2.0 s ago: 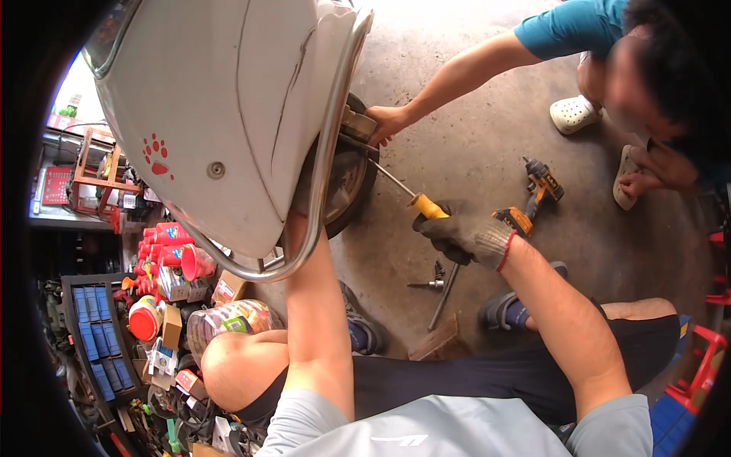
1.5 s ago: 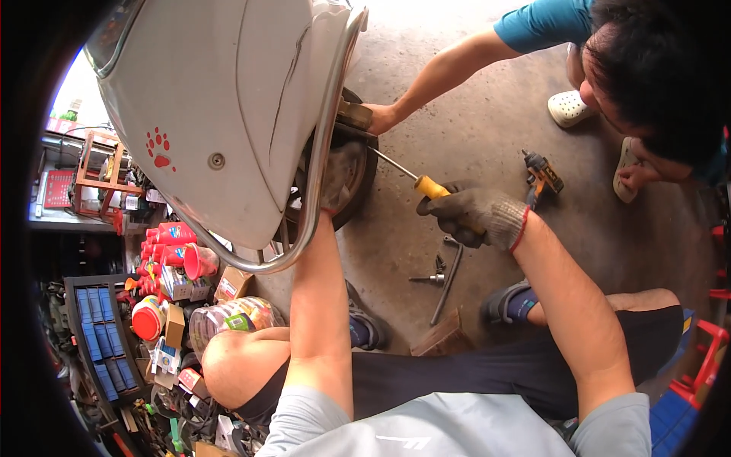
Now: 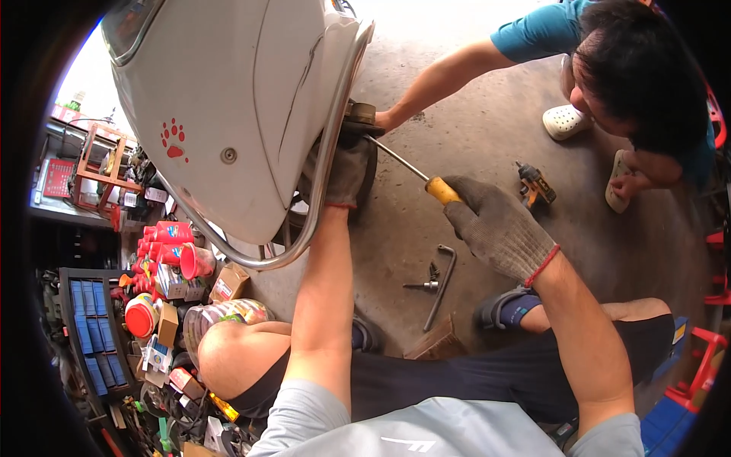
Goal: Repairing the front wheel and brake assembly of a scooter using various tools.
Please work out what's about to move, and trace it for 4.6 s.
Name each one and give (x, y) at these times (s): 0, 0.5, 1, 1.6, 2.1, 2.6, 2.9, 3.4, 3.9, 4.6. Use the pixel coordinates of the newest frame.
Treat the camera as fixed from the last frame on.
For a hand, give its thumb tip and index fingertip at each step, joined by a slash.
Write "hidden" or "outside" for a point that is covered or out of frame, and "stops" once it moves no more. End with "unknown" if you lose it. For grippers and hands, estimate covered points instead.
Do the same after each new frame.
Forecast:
yellow-handled screwdriver: (435, 186) (428, 186) (428, 187) (422, 196) (426, 184) (417, 177) (420, 183) (447, 192) (455, 197) (437, 187)
left hand: (361, 127)/(352, 114) (359, 129)/(350, 113) (367, 130)/(351, 115) (369, 130)/(349, 114) (369, 122)/(355, 110) (372, 131)/(356, 114) (371, 129)/(347, 113) (371, 127)/(350, 111) (374, 137)/(349, 111) (371, 145)/(350, 119)
right hand: (450, 207)/(445, 188) (442, 208)/(439, 187) (440, 208)/(440, 188) (433, 213)/(434, 204) (438, 200)/(435, 193) (433, 183)/(422, 197) (441, 189)/(426, 200) (465, 206)/(450, 210) (470, 209)/(458, 213) (456, 194)/(443, 202)

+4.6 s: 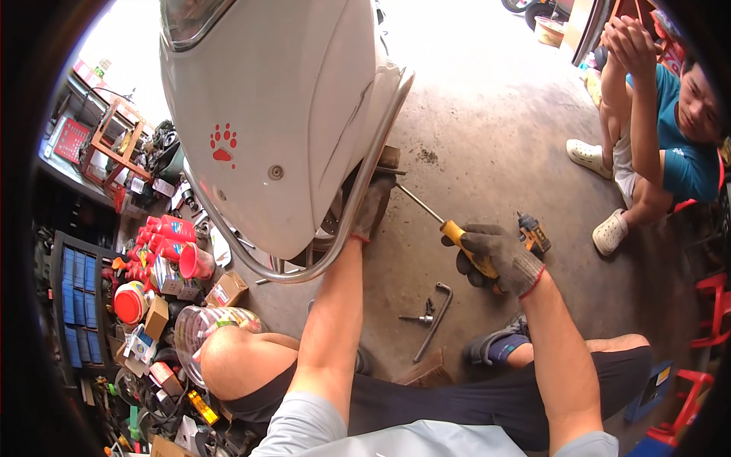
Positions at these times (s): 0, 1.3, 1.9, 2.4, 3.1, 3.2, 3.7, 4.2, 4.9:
yellow-handled screwdriver: (449, 228) (424, 243) (421, 241) (418, 246) (430, 236) (431, 237) (430, 237) (430, 238) (445, 227)
left hand: (393, 182)/(376, 155) (341, 157)/(360, 144) (345, 157)/(361, 143) (353, 172)/(364, 156) unknown
right hand: (465, 237)/(452, 242) (437, 252)/(417, 260) (431, 251)/(413, 261) (414, 261)/(411, 266) (435, 250)/(424, 262) (437, 248)/(426, 260) (440, 244)/(425, 260) (441, 241)/(427, 255) (460, 229)/(445, 245)

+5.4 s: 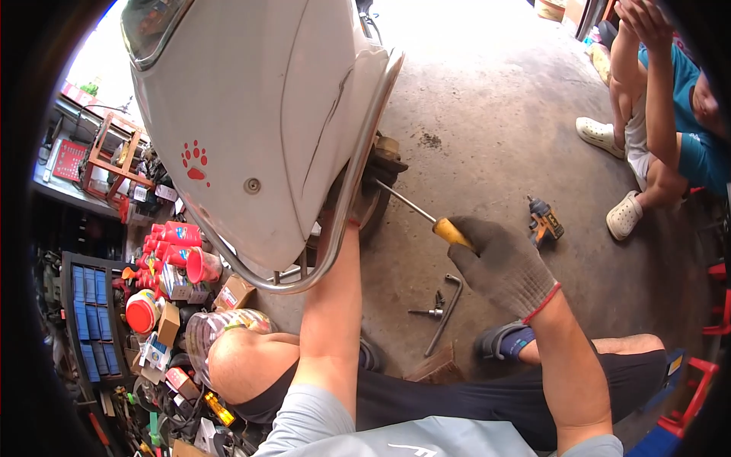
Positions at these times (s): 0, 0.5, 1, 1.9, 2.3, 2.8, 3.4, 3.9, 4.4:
yellow-handled screwdriver: (442, 227) (441, 212) (437, 211) (448, 222) (438, 229) (424, 240) stops
scooter brake caliper: (386, 157) (384, 153) (384, 154) (383, 151) (382, 157) (380, 165) (375, 164) stops
left hand: (366, 133)/(369, 142) (366, 139)/(367, 147) (373, 140)/(369, 130) (360, 139)/(368, 133) (354, 146)/(359, 131) (356, 158)/(356, 139) (368, 166)/(356, 147) (337, 153)/(360, 142) (333, 162)/(347, 142)
right hand: (457, 243)/(455, 228) (460, 235)/(458, 212) (456, 235)/(457, 218) (460, 242)/(459, 233) (454, 237)/(435, 250) (436, 249)/(417, 262) (426, 248)/(417, 266) (425, 249)/(418, 263) (438, 243)/(420, 262)

